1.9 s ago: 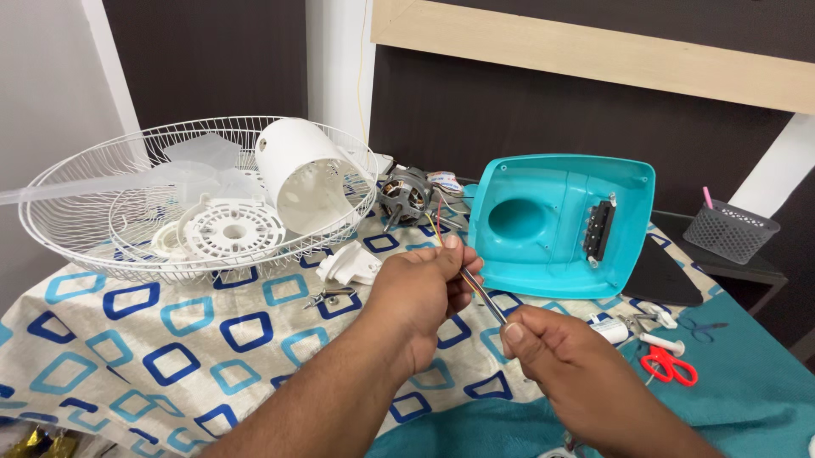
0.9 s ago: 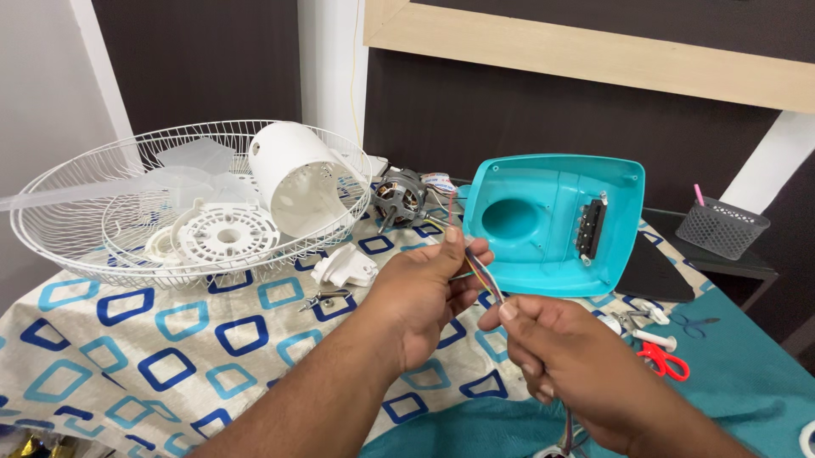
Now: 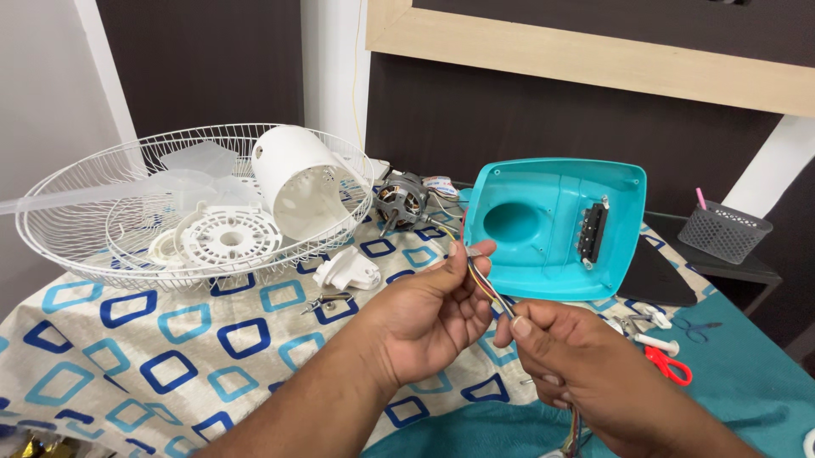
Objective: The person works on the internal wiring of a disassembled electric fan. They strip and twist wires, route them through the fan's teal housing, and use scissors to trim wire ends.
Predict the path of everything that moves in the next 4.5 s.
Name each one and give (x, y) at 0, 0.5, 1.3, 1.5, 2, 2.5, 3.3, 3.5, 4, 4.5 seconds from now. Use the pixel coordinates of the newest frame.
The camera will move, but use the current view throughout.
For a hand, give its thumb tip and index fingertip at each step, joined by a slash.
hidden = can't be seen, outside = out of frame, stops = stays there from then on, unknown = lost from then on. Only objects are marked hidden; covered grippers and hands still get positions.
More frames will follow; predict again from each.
teal fan base housing: (555, 229) (555, 229) (555, 229) (555, 229) (555, 229) (550, 229) (593, 239) (598, 244) (601, 269) (598, 272)
bundle of colored wires: (492, 290) (491, 293) (508, 275) (506, 284) (516, 292) (576, 285) (619, 365) (634, 363) (639, 400) (646, 398)
left hand: (455, 241)/(489, 250) (457, 252)/(471, 266) (463, 255)/(478, 260) (469, 253)/(481, 268) (486, 263)/(492, 276) (483, 256)/(471, 236) (604, 313)/(558, 268) (618, 320)/(572, 276) (555, 324)/(540, 312) (421, 262)/(424, 262)
right hand: (515, 320)/(504, 351) (508, 321)/(503, 347) (529, 300)/(514, 329) (527, 305)/(515, 332) (542, 310)/(523, 334) (597, 290)/(585, 306) (583, 274)/(570, 276) (587, 275)/(572, 273) (600, 290)/(606, 271) (593, 291)/(600, 263)

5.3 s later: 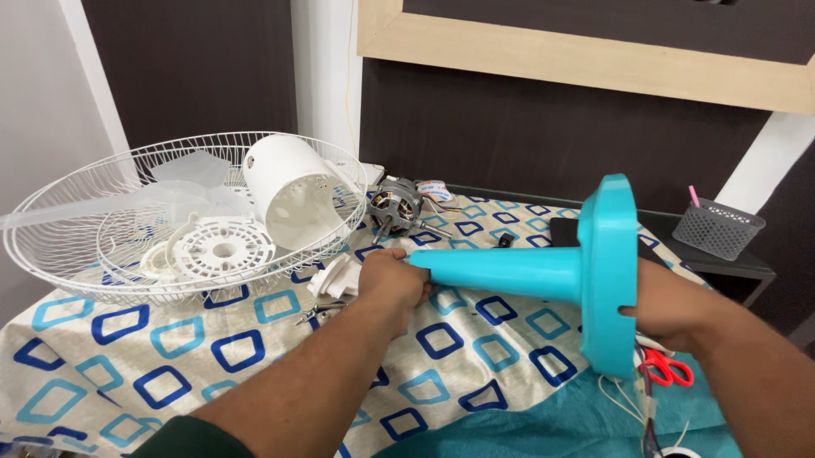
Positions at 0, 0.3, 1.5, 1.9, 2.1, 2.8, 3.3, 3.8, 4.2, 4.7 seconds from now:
teal fan base housing: (590, 274) (586, 272) (598, 274) (602, 274) (602, 275) (647, 243) (610, 262) (625, 272) (642, 228) (601, 207)
bundle of colored wires: (646, 388) (637, 384) (677, 382) (662, 388) (671, 391) (670, 387) (657, 412) (658, 424) (655, 391) (620, 339)
left hand: (424, 273)/(405, 254) (421, 264)/(401, 249) (429, 273)/(404, 254) (433, 275)/(408, 254) (433, 275)/(406, 253) (445, 180)/(388, 133) (546, 182)/(508, 118) (590, 216)/(536, 135) (466, 146)/(420, 124) (573, 239)/(552, 286)
right hand: (583, 297)/(587, 279) (591, 294)/(594, 270) (606, 297)/(614, 276) (600, 287)/(601, 272) (618, 272)/(628, 273) (685, 264)/(667, 238) (690, 300)/(649, 261) (692, 320)/(653, 276) (658, 295)/(654, 225) (519, 292)/(551, 255)

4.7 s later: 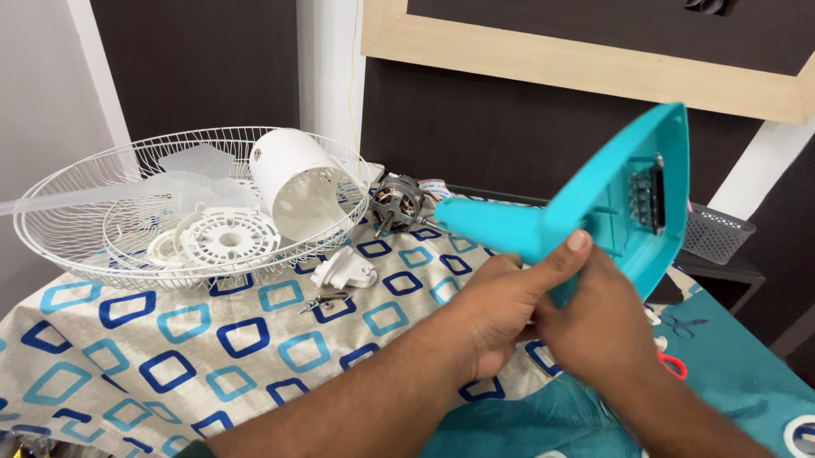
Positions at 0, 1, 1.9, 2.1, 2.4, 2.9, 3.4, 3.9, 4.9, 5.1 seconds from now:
teal fan base housing: (605, 206) (577, 187) (565, 196) (562, 200) (575, 217) (567, 218) (565, 216) (666, 260) stops
bundle of colored wires: (620, 335) (560, 243) (529, 260) (526, 264) (524, 276) (512, 276) (512, 287) (490, 323) (517, 305) (527, 317)
left hand: (578, 235)/(554, 283) (469, 203)/(502, 219) (461, 237)/(495, 247) (463, 249)/(498, 254) (480, 264)/(542, 291) (466, 268)/(529, 294) (491, 274)/(526, 314) (485, 289)/(501, 302) (519, 325)/(531, 339) (527, 336)/(538, 351)
right hand: (523, 287)/(555, 252) (594, 241)/(584, 238) (537, 284)/(535, 270) (533, 282)/(531, 271) (531, 294)/(530, 283) (523, 299)/(520, 285) (529, 318)/(522, 297) (512, 387)/(504, 364) (565, 293)/(539, 302) (569, 289)/(539, 296)

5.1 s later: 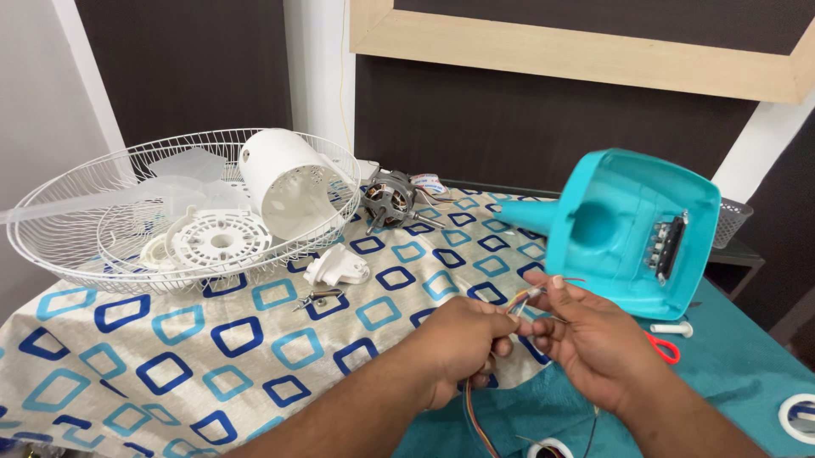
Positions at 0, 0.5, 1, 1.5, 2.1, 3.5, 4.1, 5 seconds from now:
bundle of colored wires: (516, 305) (522, 346) (510, 338) (514, 311) (507, 305) (510, 306) (508, 303) (532, 332)
left hand: (515, 324)/(527, 339) (523, 303)/(530, 339) (513, 292)/(523, 312) (511, 286)/(517, 301) (502, 266)/(512, 276) (431, 239)/(444, 248) (483, 278)/(500, 306) (502, 307)/(506, 321)
right hand: (556, 276)/(528, 285) (543, 292)/(521, 307) (521, 306)/(495, 339) (519, 307)/(503, 343) (516, 313)/(502, 349) (520, 314)/(500, 350) (522, 310)/(503, 338) (534, 298)/(515, 322)

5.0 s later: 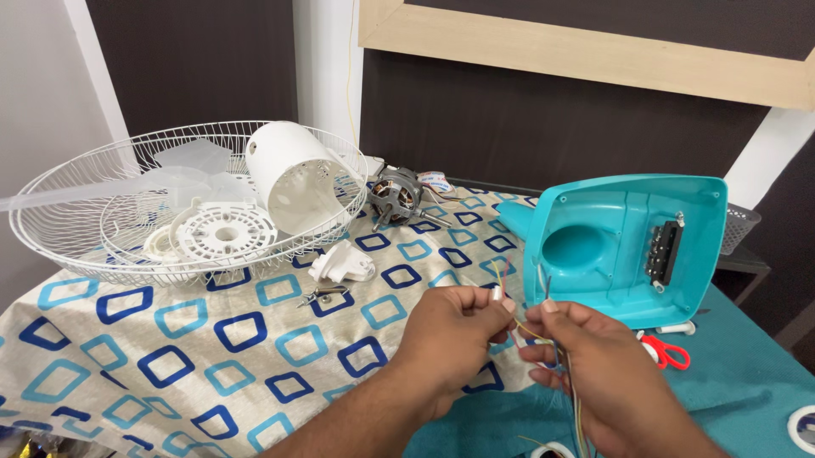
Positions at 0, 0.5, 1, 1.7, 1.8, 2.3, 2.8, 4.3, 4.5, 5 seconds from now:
bundle of colored wires: (541, 333) (532, 340) (533, 344) (544, 348) (540, 358) (533, 355) (534, 358) (525, 343) stops
left hand: (513, 307)/(516, 322) (520, 323)/(512, 340) (515, 312)/(505, 349) (515, 292)/(531, 312) (527, 298)/(547, 314) (517, 295)/(533, 310) (525, 294)/(539, 323) (509, 285)/(516, 306) stops
right hand: (545, 299)/(524, 322) (526, 305)/(505, 325) (525, 307)/(505, 323) (537, 302)/(517, 321) (529, 312)/(512, 329) (525, 312)/(507, 340) (518, 316)/(517, 353) (524, 307)/(505, 336) (525, 307)/(507, 336) (531, 304)/(504, 327)

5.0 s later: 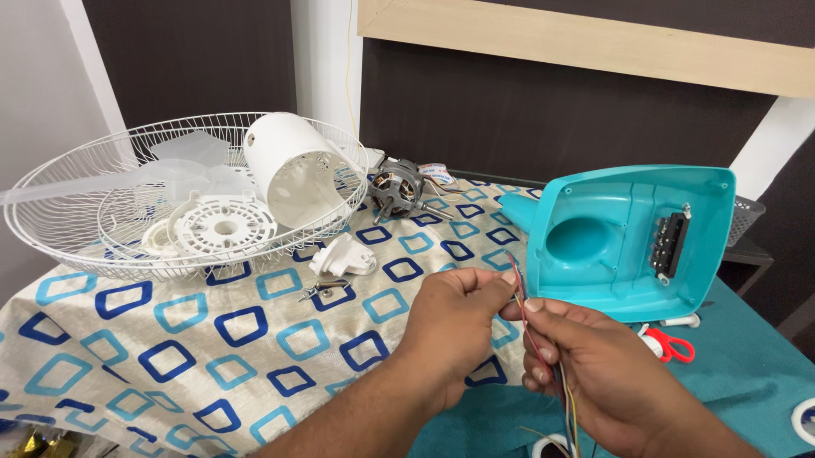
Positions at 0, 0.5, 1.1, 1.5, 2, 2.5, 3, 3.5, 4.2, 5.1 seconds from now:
left hand: (511, 278)/(520, 301) (483, 258)/(503, 284) (508, 280)/(514, 295) (514, 291)/(519, 304) (524, 298)/(528, 314) (516, 276)/(524, 296) (511, 278)/(518, 291) (514, 286)/(519, 305) (510, 278)/(515, 298) (506, 276)/(510, 289)
right hand: (536, 299)/(508, 322) (533, 297)/(509, 318) (530, 299)/(510, 322) (532, 294)/(524, 324) (537, 282)/(512, 301) (525, 289)/(509, 310) (526, 295)/(511, 324) (518, 302)/(512, 332) (519, 297)/(509, 329) (518, 300)/(510, 313)

